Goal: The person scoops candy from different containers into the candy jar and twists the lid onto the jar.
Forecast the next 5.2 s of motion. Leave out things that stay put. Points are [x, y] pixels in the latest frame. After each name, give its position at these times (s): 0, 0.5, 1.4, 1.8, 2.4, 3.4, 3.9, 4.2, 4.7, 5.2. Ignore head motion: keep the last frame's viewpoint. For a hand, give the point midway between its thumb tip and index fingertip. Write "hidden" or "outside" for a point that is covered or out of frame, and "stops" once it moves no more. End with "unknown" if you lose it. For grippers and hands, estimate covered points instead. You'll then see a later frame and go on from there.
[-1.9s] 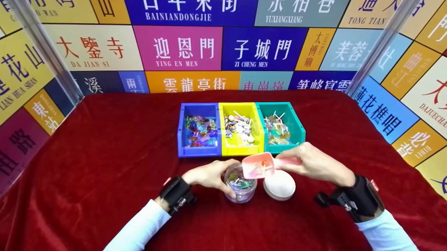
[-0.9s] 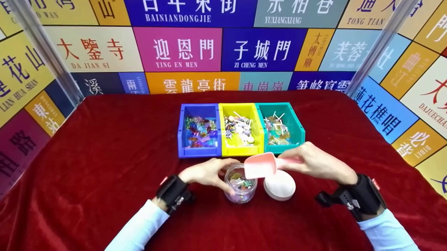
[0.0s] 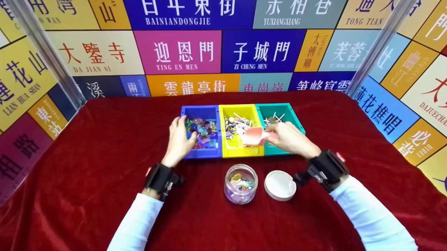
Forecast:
pink plastic scoop: [256, 136] [251, 133] [245, 135] [243, 137] [240, 132] [239, 127] [239, 127] [240, 127] [243, 128] [253, 128]
left hand: [195, 122] [186, 129] stops
right hand: [267, 133] [262, 130] [252, 130] [257, 128] [254, 130] [247, 127] [247, 128] [249, 130] [254, 131] [263, 131]

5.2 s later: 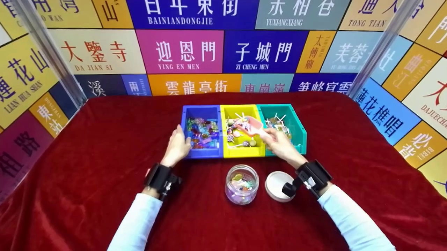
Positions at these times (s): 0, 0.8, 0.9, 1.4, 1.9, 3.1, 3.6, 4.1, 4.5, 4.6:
pink plastic scoop: [254, 128] [263, 138] [263, 143] [266, 161] [265, 168] [264, 168] [259, 164] [233, 142] [217, 144] [216, 144]
left hand: [188, 127] [225, 133] [230, 138] [244, 166] [246, 179] [245, 178] [224, 142] [189, 127] stops
right hand: [264, 132] [279, 140] [281, 144] [283, 157] [283, 163] [281, 164] [276, 158] [250, 143] [232, 140] [230, 141]

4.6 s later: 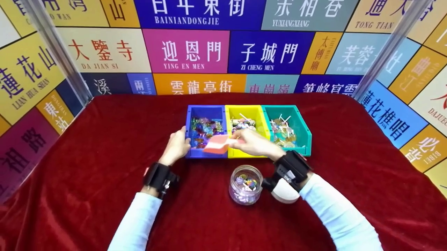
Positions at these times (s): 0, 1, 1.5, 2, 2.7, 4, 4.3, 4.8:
pink plastic scoop: [221, 144] [207, 140] [203, 137] [202, 132] [204, 130] [213, 124] [219, 123] [232, 122]
right hand: [234, 141] [221, 133] [216, 132] [212, 134] [212, 134] [226, 134] [233, 130] [247, 126]

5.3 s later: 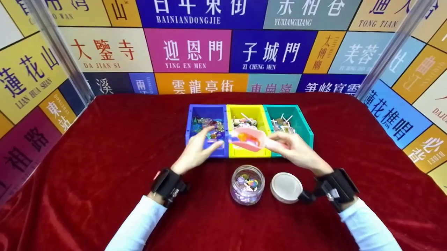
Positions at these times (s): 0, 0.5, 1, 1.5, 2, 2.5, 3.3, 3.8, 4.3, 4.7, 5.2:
pink plastic scoop: [253, 139] [265, 161] [272, 168] [272, 169] [273, 170] [273, 170] [272, 167] [268, 134] [255, 136] [247, 140] [243, 135]
left hand: [223, 131] [244, 156] [252, 172] [253, 178] [252, 179] [253, 180] [251, 172] [227, 133] [196, 126] [196, 130] [196, 131]
right hand: [270, 142] [287, 161] [292, 167] [292, 167] [293, 167] [293, 167] [292, 163] [283, 135] [271, 136] [262, 133] [255, 130]

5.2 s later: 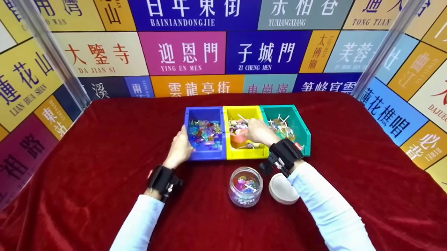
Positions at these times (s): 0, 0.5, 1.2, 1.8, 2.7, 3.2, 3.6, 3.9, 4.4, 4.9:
pink plastic scoop: [240, 136] [239, 132] [240, 130] [241, 129] [242, 128] [241, 129] [242, 127] [245, 125] [251, 123] [259, 127]
left hand: [193, 133] [193, 133] [193, 133] [193, 133] [193, 133] [193, 133] [192, 132] [192, 131] [204, 123] [219, 128]
right hand: [251, 131] [250, 132] [255, 131] [253, 132] [252, 134] [252, 133] [254, 132] [255, 131] [263, 130] [273, 133]

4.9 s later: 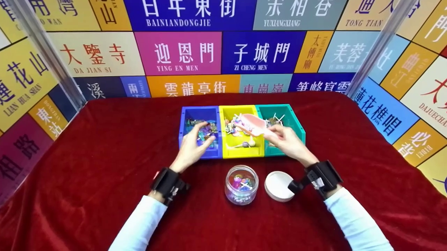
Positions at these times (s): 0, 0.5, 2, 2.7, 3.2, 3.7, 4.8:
pink plastic scoop: [255, 126] [262, 143] [263, 172] [265, 170] [266, 170] [267, 169] [287, 135]
left hand: [215, 127] [230, 140] [247, 178] [246, 178] [247, 178] [247, 178] [208, 129]
right hand: [268, 132] [279, 146] [284, 169] [282, 168] [283, 170] [283, 168] [301, 135]

